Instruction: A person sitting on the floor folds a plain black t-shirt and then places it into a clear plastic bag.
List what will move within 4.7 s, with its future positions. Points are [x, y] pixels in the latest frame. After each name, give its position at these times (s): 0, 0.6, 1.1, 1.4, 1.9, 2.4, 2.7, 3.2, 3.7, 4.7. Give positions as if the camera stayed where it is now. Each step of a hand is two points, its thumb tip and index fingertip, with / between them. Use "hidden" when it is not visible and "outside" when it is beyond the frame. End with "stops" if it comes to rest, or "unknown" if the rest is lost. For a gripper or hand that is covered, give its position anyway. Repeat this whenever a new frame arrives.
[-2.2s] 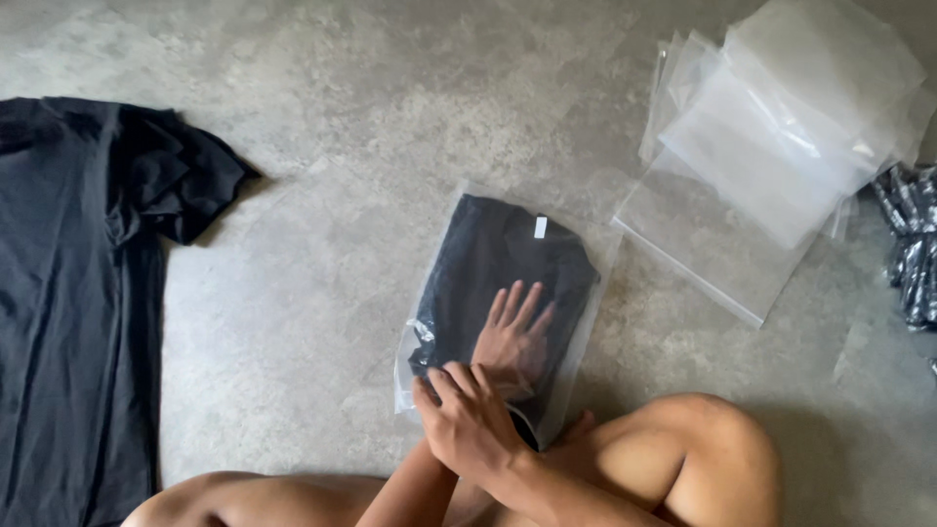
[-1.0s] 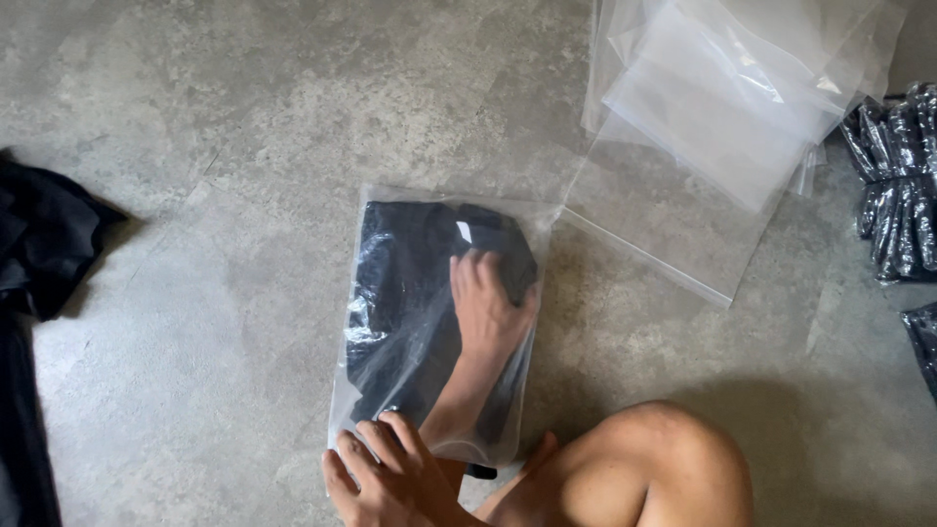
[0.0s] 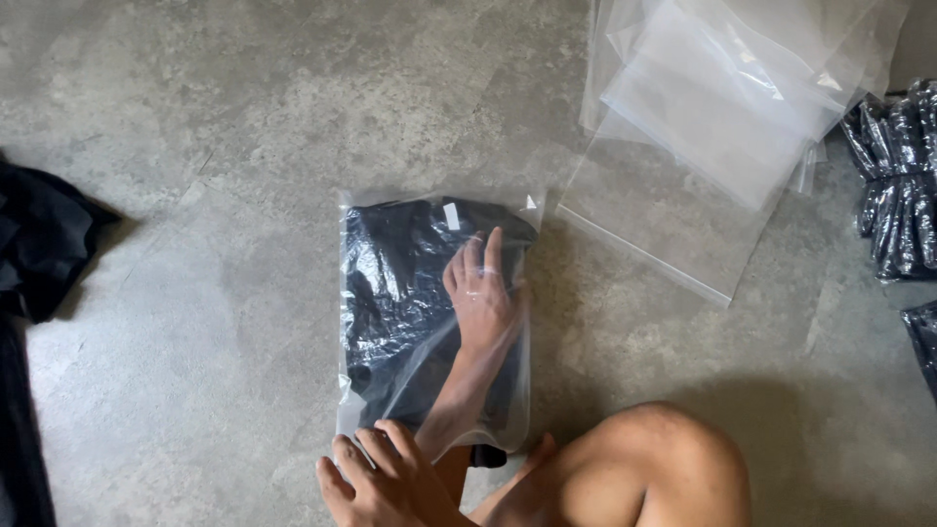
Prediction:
folded black t-shirt: [435, 319] [428, 320] [422, 324] [418, 325] [426, 329] [424, 328] [428, 327] [418, 332] [433, 337] [416, 311]
clear plastic zip bag: [436, 322] [436, 321] [432, 323] [428, 327] [431, 335] [431, 334] [433, 334] [427, 337] [435, 341] [421, 321]
left hand: [518, 291]/[497, 238] [505, 268]/[511, 246] [480, 269]/[495, 252] [494, 259]/[480, 236] [496, 275]/[490, 238] [468, 256]/[468, 250] [490, 267]/[472, 232] [452, 271]/[436, 259] [448, 299]/[451, 275] [400, 396]/[385, 351]
right hand: [344, 470]/[334, 473] [353, 456]/[337, 463] [346, 454]/[334, 460] [342, 470]/[330, 477] [332, 483]/[331, 487] [324, 488]/[333, 494] [337, 485]/[339, 499] [325, 502]/[313, 496] outside/[320, 488] [422, 437]/[392, 373]

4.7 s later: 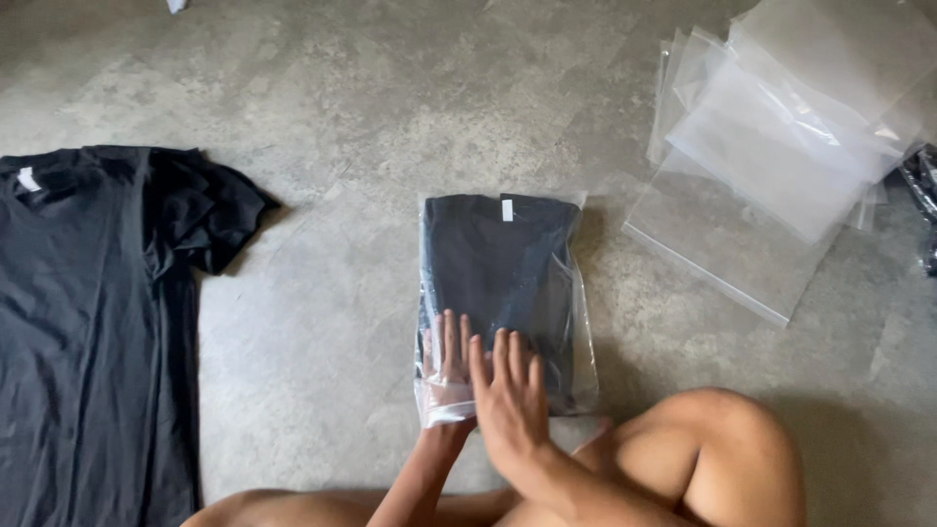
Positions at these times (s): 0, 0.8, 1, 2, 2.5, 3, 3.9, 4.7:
folded black t-shirt: [498, 300] [423, 308] [419, 308] [426, 302] [427, 310] [434, 302] stops
clear plastic zip bag: [502, 307] [434, 306] [429, 306] [433, 309] [437, 307] [434, 317] [436, 311] [439, 305]
left hand: [476, 374]/[470, 329] [506, 403]/[460, 348] [508, 406]/[489, 352] [528, 390]/[519, 344] [502, 402]/[452, 345] [467, 371]/[433, 335] [481, 398]/[443, 361] [448, 392]/[449, 366]
right hand: [494, 408]/[478, 344] [537, 359]/[549, 345] [535, 360]/[550, 339] [539, 375]/[554, 347] [554, 360]/[557, 353] [480, 436]/[473, 417] [488, 382]/[496, 332] [482, 363]/[501, 325]

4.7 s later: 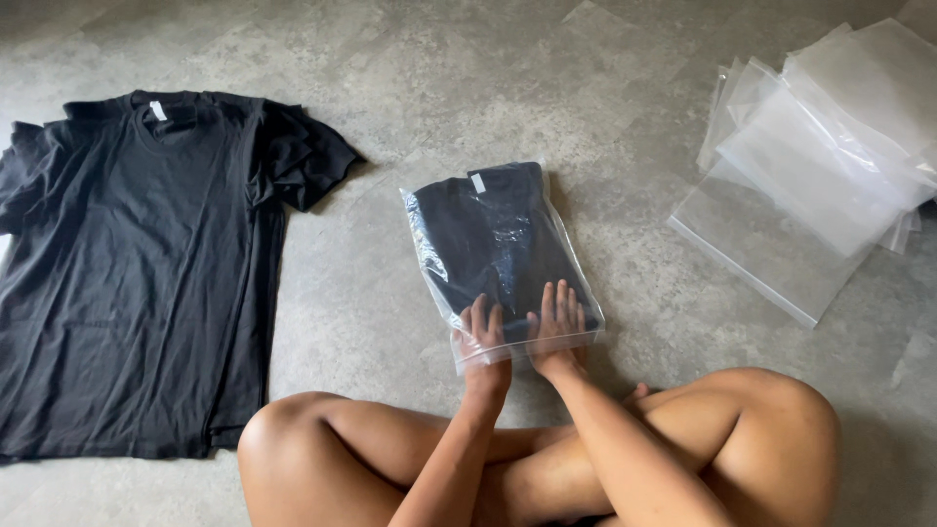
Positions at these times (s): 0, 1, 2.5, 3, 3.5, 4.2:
folded black t-shirt: [498, 253] [503, 255] [517, 272] [514, 257] [512, 258] [508, 263]
clear plastic zip bag: [499, 262] [504, 266] [518, 272] [516, 264] [514, 264] [510, 270]
left hand: [497, 338]/[501, 316] [491, 356]/[486, 330] unknown
right hand: [529, 320]/[550, 290] [533, 322]/[553, 290] [505, 198]/[524, 178] [510, 201]/[514, 187] [504, 200]/[527, 176] [551, 307]/[557, 280]

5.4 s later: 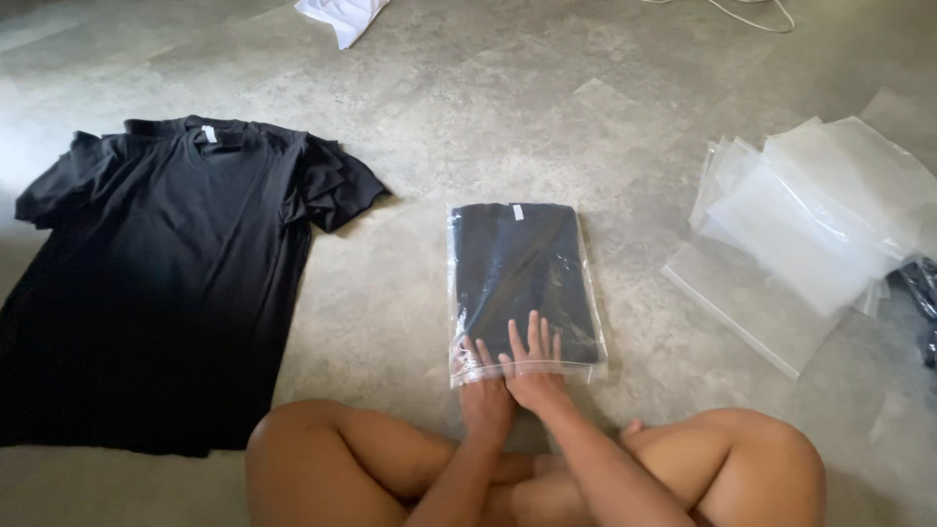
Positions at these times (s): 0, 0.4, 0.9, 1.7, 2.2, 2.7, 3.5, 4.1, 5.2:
clear plastic zip bag: [526, 293] [522, 293] [521, 288] [522, 282] [518, 283] [522, 282] [520, 282] [522, 285] [507, 296]
left hand: [503, 380]/[482, 348] [512, 394]/[499, 354] [514, 416]/[501, 370] [476, 418]/[476, 377] [465, 417]/[457, 382] [452, 416]/[459, 381] [462, 413]/[465, 383] [467, 416]/[462, 386] [497, 372]/[475, 334]
right hand: [506, 363]/[515, 327] [519, 370]/[520, 330] [511, 373]/[532, 335] [548, 409]/[554, 372] [497, 401]/[480, 386] [494, 391]/[477, 386] [488, 399]/[480, 387] [592, 379]/[590, 375] [531, 395]/[544, 354]

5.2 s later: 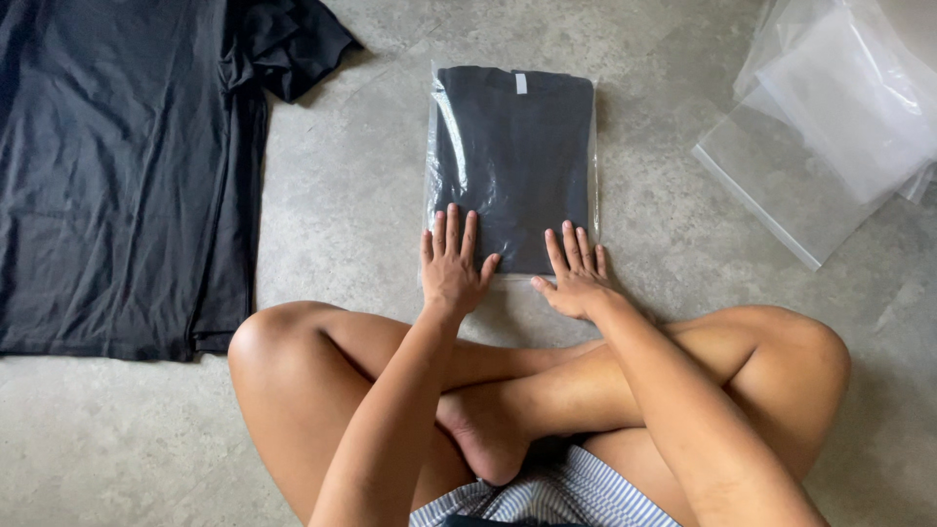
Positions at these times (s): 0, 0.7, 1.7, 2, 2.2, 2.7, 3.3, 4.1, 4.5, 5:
folded black t-shirt: [514, 170] [514, 170] [512, 147] [516, 154] [514, 147] [512, 170] stops
left hand: [498, 264]/[473, 222] [516, 291]/[515, 241] [449, 111]/[442, 95] [461, 103]/[447, 90] [443, 174]/[420, 145] [490, 256]/[463, 219] [491, 250]/[480, 207] [475, 252]/[462, 211] [499, 252]/[493, 210] [506, 253]/[502, 212]
right hand: [535, 287]/[550, 243] [528, 250]/[526, 214] [555, 108]/[556, 102] [576, 97]/[575, 100] [596, 162]/[610, 143] [540, 239]/[564, 203] [546, 241]/[560, 206] [538, 219]/[553, 186] [553, 232]/[562, 200] [514, 246]/[517, 209]

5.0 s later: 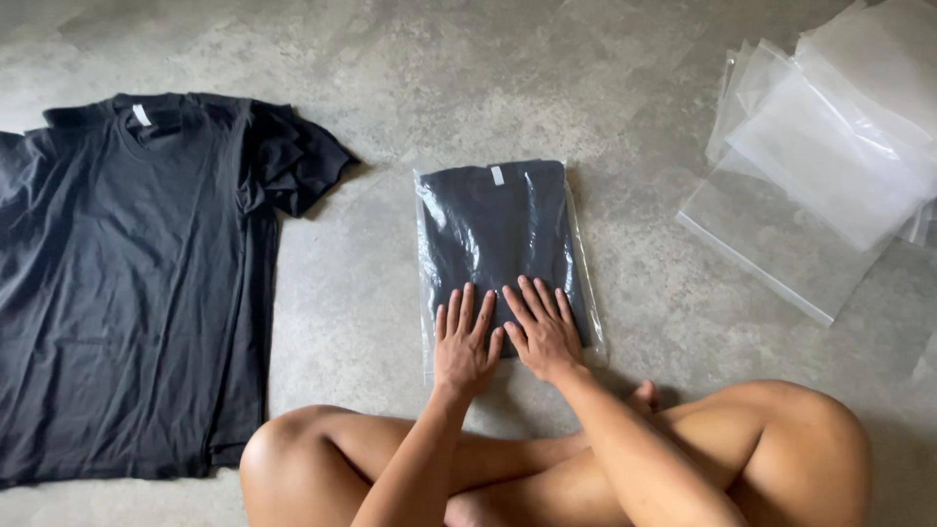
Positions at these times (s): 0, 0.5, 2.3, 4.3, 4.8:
folded black t-shirt: [501, 258] [501, 258] outside outside hidden
clear plastic zip bag: [504, 266] [504, 266] outside outside hidden
left hand: [503, 339]/[494, 300] [454, 322]/[434, 293] outside outside [766, 290]/[753, 269]
right hand: [510, 331]/[509, 294] [558, 302]/[576, 274] outside outside unknown

